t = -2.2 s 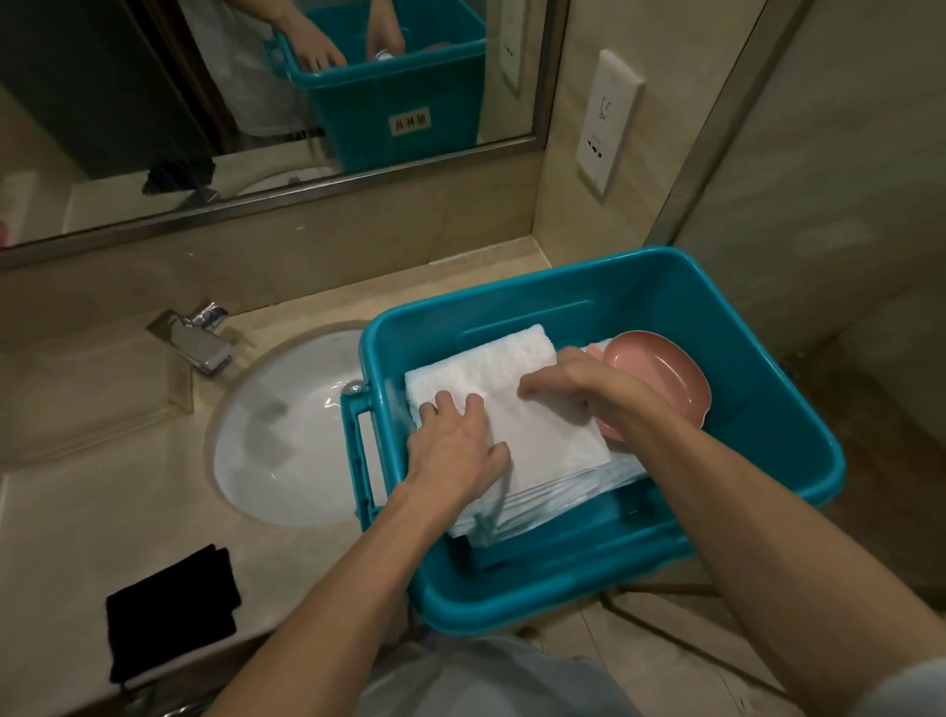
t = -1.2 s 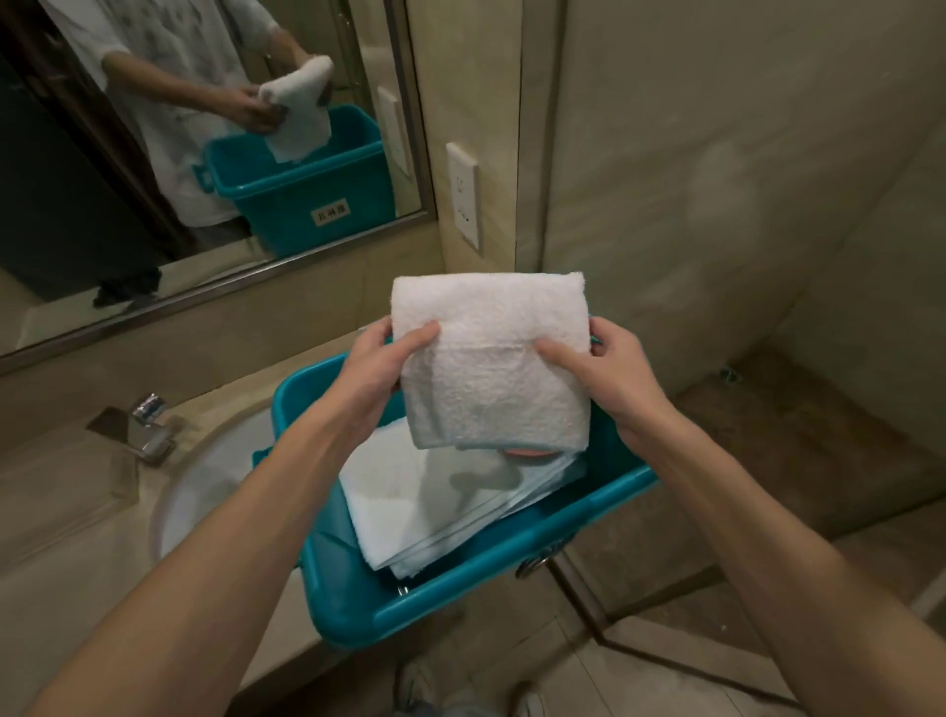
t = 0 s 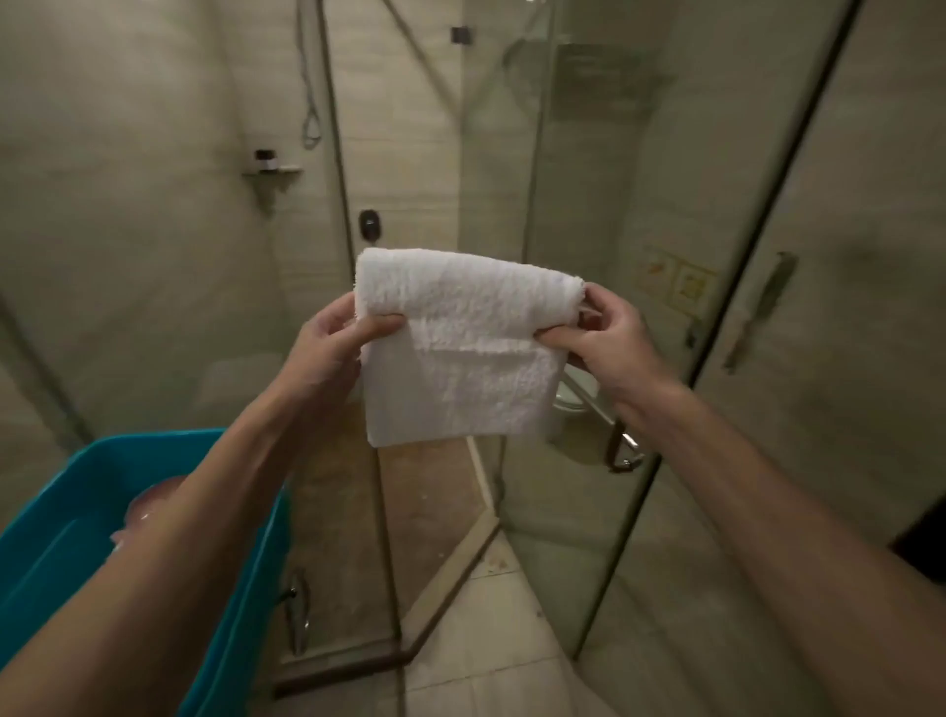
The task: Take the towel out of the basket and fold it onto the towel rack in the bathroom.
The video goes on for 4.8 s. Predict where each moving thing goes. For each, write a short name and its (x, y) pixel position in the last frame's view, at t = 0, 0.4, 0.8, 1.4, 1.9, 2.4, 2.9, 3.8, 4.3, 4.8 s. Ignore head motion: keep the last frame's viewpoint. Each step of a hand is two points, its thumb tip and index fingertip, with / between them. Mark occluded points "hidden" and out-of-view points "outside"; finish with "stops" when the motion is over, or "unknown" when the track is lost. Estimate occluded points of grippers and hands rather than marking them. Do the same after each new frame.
small white folded towel: (464, 347) (716, 340) (939, 346) outside outside (895, 244) (780, 226) (648, 167) (609, 121) (557, 84)
left hand: (402, 325)/(404, 301) (665, 287)/(625, 276) (890, 287)/(858, 274) outside (920, 246)/(908, 247) (859, 211)/(841, 225) (746, 199)/(754, 206) (630, 152)/(629, 151) (598, 111)/(591, 96) (550, 72)/(547, 51)
right hand: (538, 341)/(545, 303) (807, 332)/(834, 296) outside outside outside (944, 221)/outside (809, 198)/(806, 194) (671, 147)/(670, 143) (628, 105)/(630, 94) (574, 82)/(580, 55)

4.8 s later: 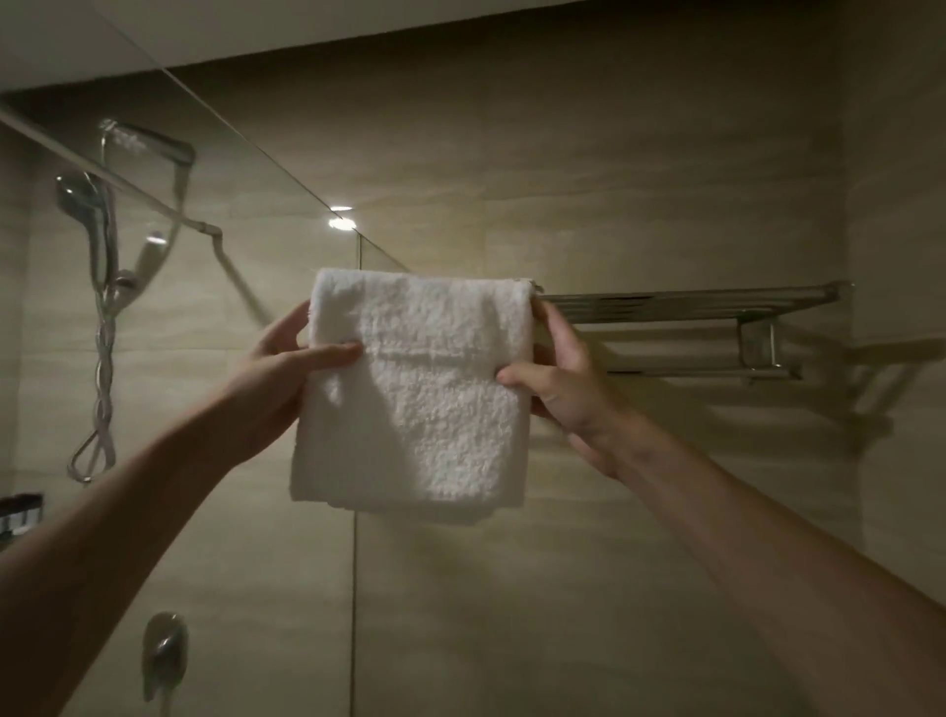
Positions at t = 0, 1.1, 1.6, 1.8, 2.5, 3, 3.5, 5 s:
small white folded towel: (417, 389) (475, 229) (476, 268) (481, 272) hidden hidden hidden hidden
left hand: (362, 353)/(362, 292) (442, 223)/(441, 220) (461, 249)/(456, 263) (464, 254)/(461, 275) (697, 602)/(674, 572) unknown
right hand: (496, 379)/(514, 294) (512, 201)/(521, 174) (513, 252)/(520, 266) (497, 252)/(509, 267) (790, 696)/(792, 632) unknown

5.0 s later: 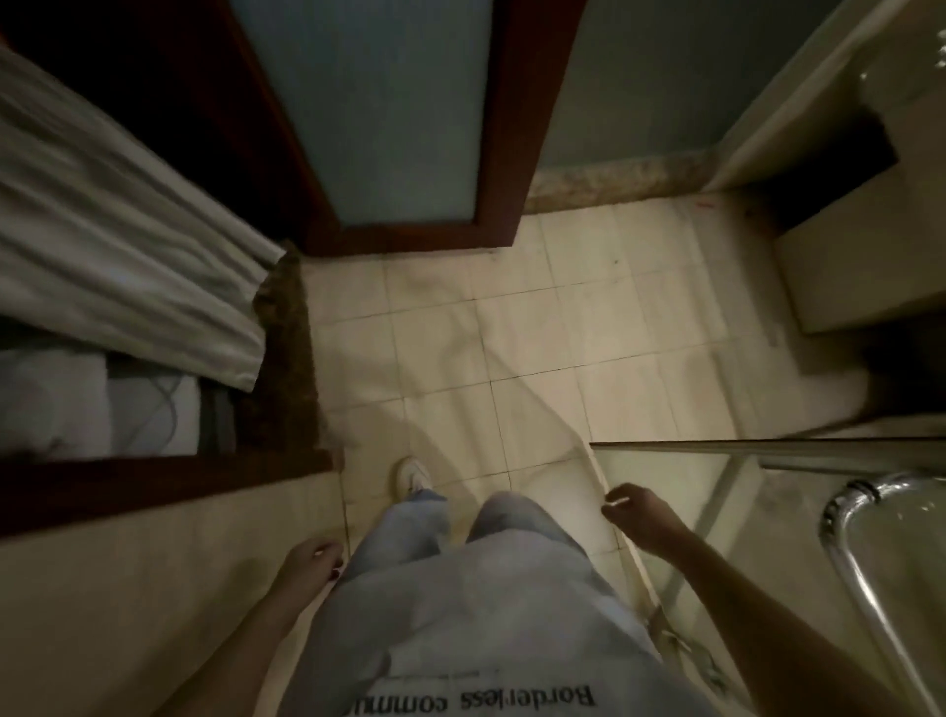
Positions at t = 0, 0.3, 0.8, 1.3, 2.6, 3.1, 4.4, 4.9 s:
left hand: (339, 551)/(348, 559) (383, 348)/(384, 351) (455, 225)/(458, 230) (611, 140)/(615, 146) outside outside outside outside
right hand: (604, 512)/(609, 505) (581, 483)/(585, 482) (659, 294)/(657, 301) (768, 274)/(764, 288) outside outside outside outside

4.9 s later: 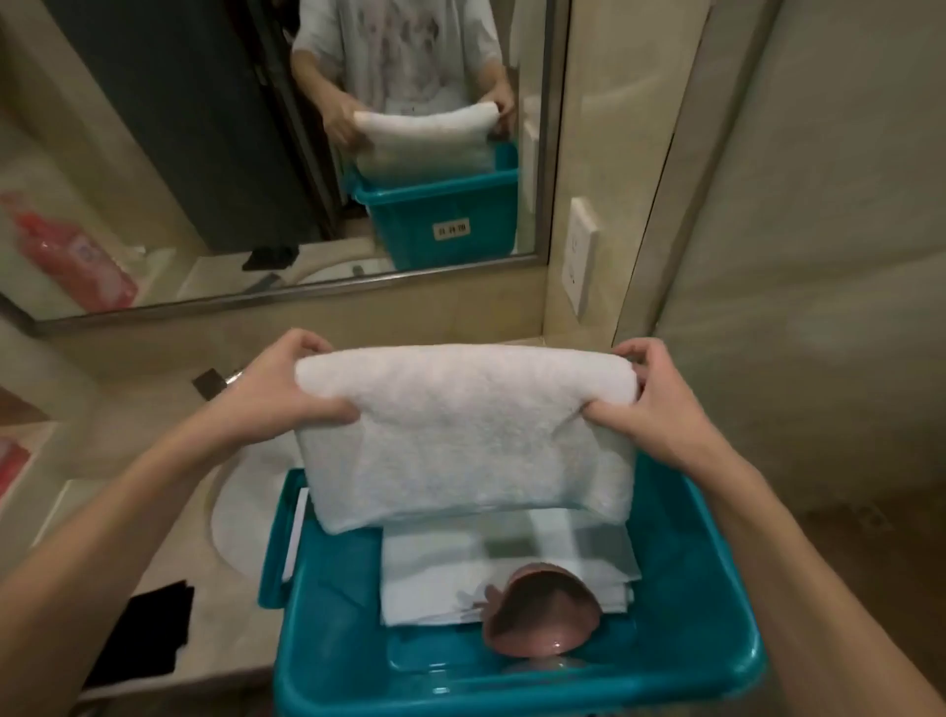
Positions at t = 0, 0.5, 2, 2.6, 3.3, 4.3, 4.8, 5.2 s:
large white folded towel: (470, 432) (415, 400) hidden hidden hidden hidden hidden hidden
left hand: (357, 410)/(333, 356) (288, 321)/(279, 288) unknown
right hand: (583, 407)/(615, 356) (573, 365)/(644, 377) unknown

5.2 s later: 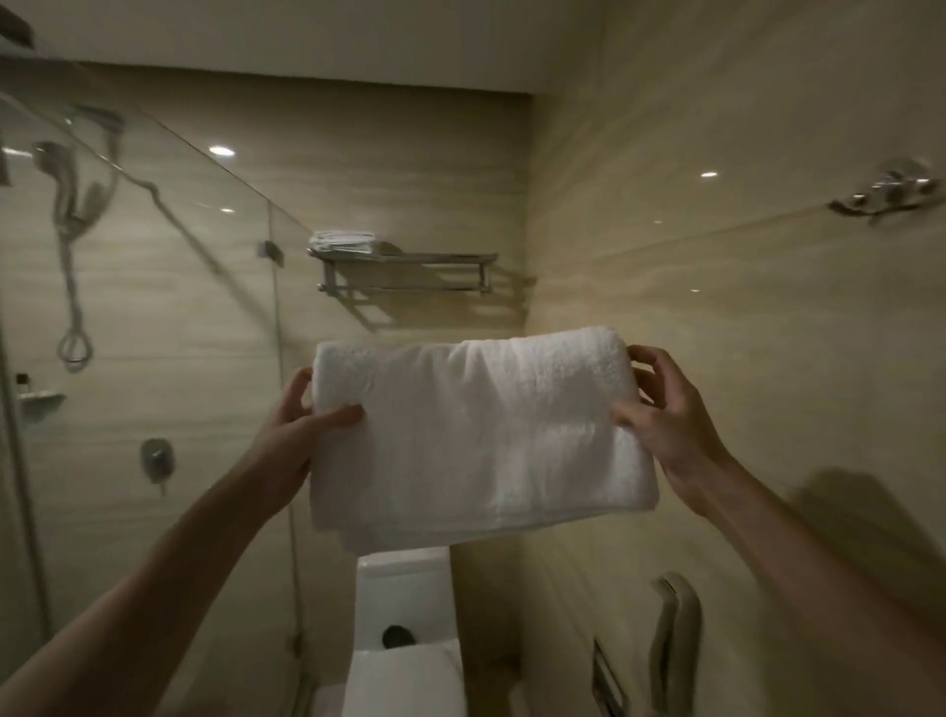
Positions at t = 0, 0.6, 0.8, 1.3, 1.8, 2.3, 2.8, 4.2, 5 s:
large white folded towel: (482, 436) (410, 324) (415, 305) (441, 251) (452, 243) (450, 249) (442, 250) (431, 260) hidden
left hand: (362, 414)/(349, 373) (347, 323)/(338, 297) (359, 298)/(347, 273) (390, 235)/(384, 217) (407, 222)/(392, 201) (412, 219)/(408, 217) (427, 246)/(422, 237) (411, 361)/(408, 349) (405, 701)/(397, 703)
right hand: (616, 407)/(615, 355) (487, 316)/(490, 291) (483, 297)/(486, 276) (490, 242)/(491, 223) (491, 230)/(492, 215) (487, 228)/(485, 231) (454, 252)/(458, 234) (468, 368)/(474, 362) outside

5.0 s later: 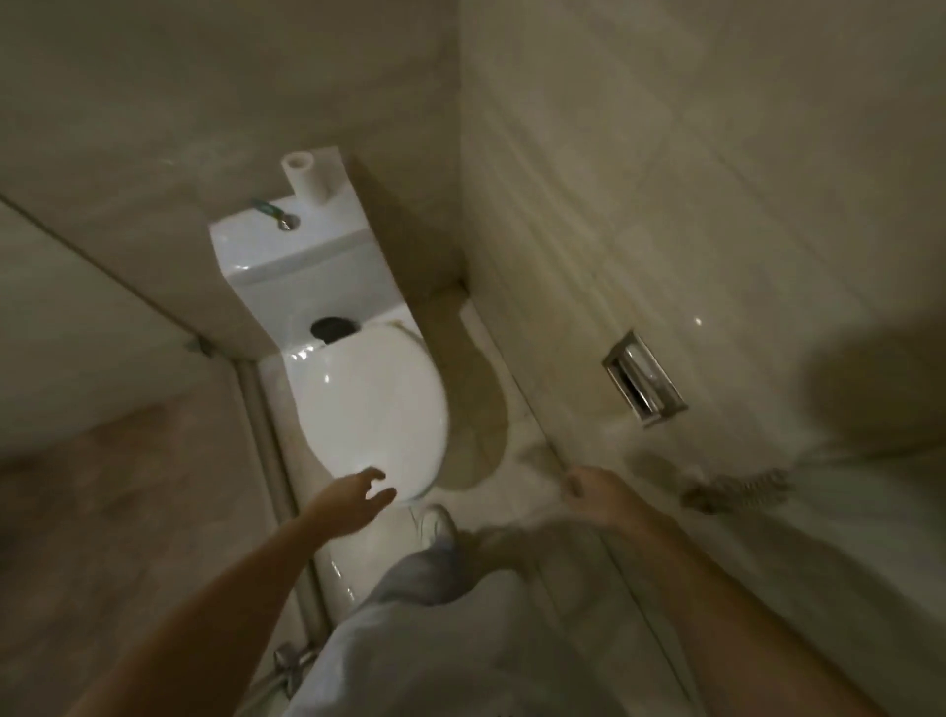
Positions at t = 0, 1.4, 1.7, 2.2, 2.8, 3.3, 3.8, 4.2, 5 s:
left hand: (392, 493)/(379, 481) (603, 541)/(596, 540) (699, 664)/(691, 660) outside outside outside outside unknown
right hand: (563, 496)/(564, 488) outside outside outside outside outside outside outside unknown

